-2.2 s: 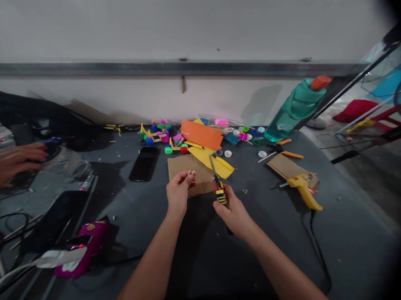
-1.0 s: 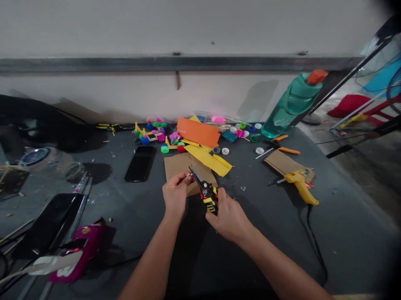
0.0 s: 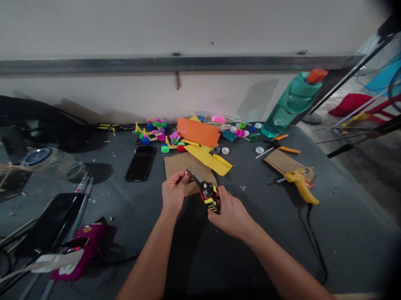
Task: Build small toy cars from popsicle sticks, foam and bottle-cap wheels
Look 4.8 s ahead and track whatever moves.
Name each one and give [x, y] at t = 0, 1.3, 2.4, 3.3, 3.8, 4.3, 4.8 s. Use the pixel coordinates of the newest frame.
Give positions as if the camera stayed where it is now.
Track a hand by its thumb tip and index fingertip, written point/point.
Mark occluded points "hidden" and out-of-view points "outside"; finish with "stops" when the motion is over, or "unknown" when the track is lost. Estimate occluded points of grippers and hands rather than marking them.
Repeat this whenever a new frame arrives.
yellow and black snips: [206, 191] [227, 183] [234, 179] stops
small wooden sticks: [187, 174] [198, 177] [219, 194] [219, 189] [220, 194] [219, 192] [222, 191]
left hand: [190, 176]/[190, 173] [200, 179]/[203, 181] [223, 197]/[222, 206] [220, 191]/[220, 201] [222, 198]/[223, 205] [218, 200]/[217, 209] [221, 197]/[219, 207]
right hand: [212, 209]/[216, 199] [226, 188]/[227, 176] [220, 189]/[221, 196] [219, 191]/[217, 187] [222, 188]/[221, 190] [217, 193]/[218, 195] [219, 192]/[220, 194]

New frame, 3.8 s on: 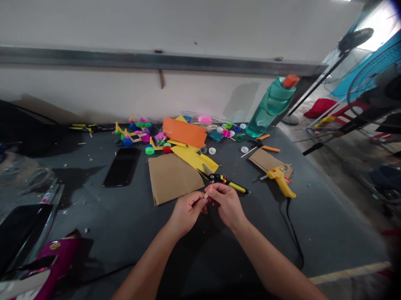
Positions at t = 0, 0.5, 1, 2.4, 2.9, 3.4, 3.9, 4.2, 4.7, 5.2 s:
yellow and black snips: [220, 179] [220, 179] [220, 179] [220, 179] [220, 179] [213, 177] [220, 186] [203, 199] [199, 204] [199, 206]
small wooden sticks: [206, 195] [205, 194] [208, 192] [208, 193] [207, 192] [195, 188] [174, 181] [171, 185] [173, 192] [173, 194]
left hand: [208, 199]/[209, 206] [204, 201]/[203, 211] [207, 198]/[206, 209] [208, 197]/[207, 207] [205, 196]/[208, 199] [193, 188]/[195, 202] [173, 181]/[172, 195] [170, 184]/[168, 198] [172, 188]/[168, 201] [173, 191]/[168, 202]
right hand: [208, 189]/[207, 191] [203, 194]/[204, 197] [205, 193]/[206, 195] [208, 192]/[205, 194] [208, 193]/[207, 194] [214, 187]/[212, 182] [226, 198]/[231, 183] [213, 217]/[208, 199] [211, 222]/[204, 200] [210, 225]/[204, 206]

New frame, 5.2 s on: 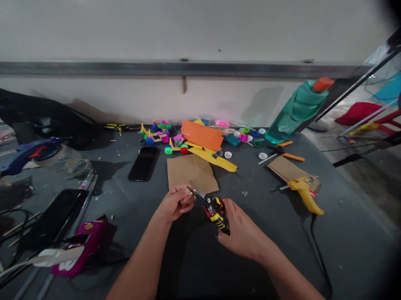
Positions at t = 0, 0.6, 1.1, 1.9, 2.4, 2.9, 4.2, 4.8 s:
right hand: [224, 229]/[219, 209] [223, 230]/[220, 217] [224, 227]/[221, 215] [224, 224]/[220, 211] [222, 223]/[221, 211] [223, 225]/[219, 206] [218, 231]/[215, 213] [212, 231]/[212, 209]

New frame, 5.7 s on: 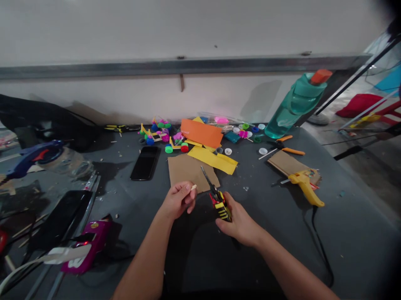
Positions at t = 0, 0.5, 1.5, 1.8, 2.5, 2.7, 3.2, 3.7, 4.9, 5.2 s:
yellow and black snips: [218, 201] [218, 201] [214, 203] [215, 205] [215, 205] [215, 203] [212, 205] [211, 206] [213, 208] [213, 209]
left hand: [192, 186]/[192, 198] [197, 184]/[197, 193] [197, 184]/[199, 191] [196, 187]/[196, 195] [195, 188]/[194, 198] [195, 188]/[194, 196] [194, 186]/[193, 195] [193, 188]/[194, 195] [192, 192]/[192, 198] [191, 195]/[192, 196]
right hand: [218, 221]/[217, 205] [217, 221]/[215, 204] [218, 220]/[221, 205] [220, 221]/[221, 205] [222, 221]/[223, 208] [221, 218]/[222, 208] [215, 221]/[219, 206] [216, 223]/[219, 209] stops

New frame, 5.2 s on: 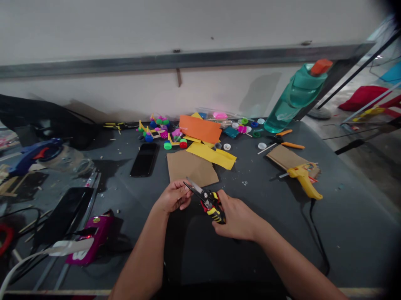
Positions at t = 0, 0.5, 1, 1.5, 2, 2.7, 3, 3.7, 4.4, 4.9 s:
yellow and black snips: [211, 203] [211, 202] [208, 201] [208, 201] [208, 200] [241, 175] [245, 171] stops
small wooden sticks: [188, 190] [190, 188] [190, 186] [190, 187] [190, 186] [189, 179] [193, 173] [196, 175] stops
left hand: [189, 189]/[190, 191] [189, 186]/[188, 194] [193, 182]/[192, 187] [193, 184]/[194, 186] [191, 184]/[194, 186] [190, 176]/[192, 181] [193, 172]/[195, 178] [196, 176]/[200, 179] [197, 174]/[199, 186] [198, 176]/[197, 186]
right hand: [216, 221]/[218, 205] [218, 218]/[218, 206] [209, 218]/[215, 205] [209, 217]/[215, 203] [212, 214]/[216, 202] [237, 185]/[249, 176] [240, 180]/[257, 172] [199, 181]/[198, 181] [203, 173]/[202, 172] [202, 174]/[201, 171]

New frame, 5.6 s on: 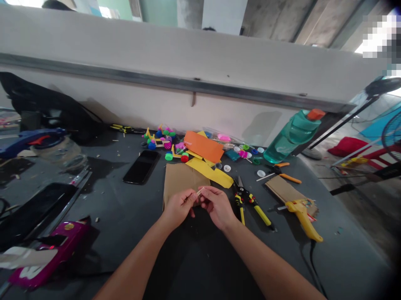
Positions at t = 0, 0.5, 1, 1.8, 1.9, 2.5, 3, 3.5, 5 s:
small wooden sticks: [199, 192] [200, 192] [199, 191] [202, 190] [203, 188] [203, 186] [200, 181] [199, 181] [192, 178]
yellow hot glue gun: [301, 215] [301, 215] [301, 215] [301, 215] [301, 215] [301, 215] [301, 215] [299, 207] [215, 195]
left hand: [198, 194]/[197, 204] [199, 193]/[198, 203] [195, 193]/[195, 204] [200, 192]/[201, 198] [202, 190]/[202, 198] [200, 187]/[199, 197] [197, 185]/[199, 190] [195, 185]/[197, 188] [187, 181]/[190, 185]
right hand: [203, 190]/[200, 189] [202, 191]/[200, 190] [203, 191]/[201, 187] [208, 187]/[205, 187] [209, 186]/[206, 186] [207, 185]/[205, 186] [215, 180]/[216, 173] [296, 218]/[306, 210] [209, 199]/[206, 203]

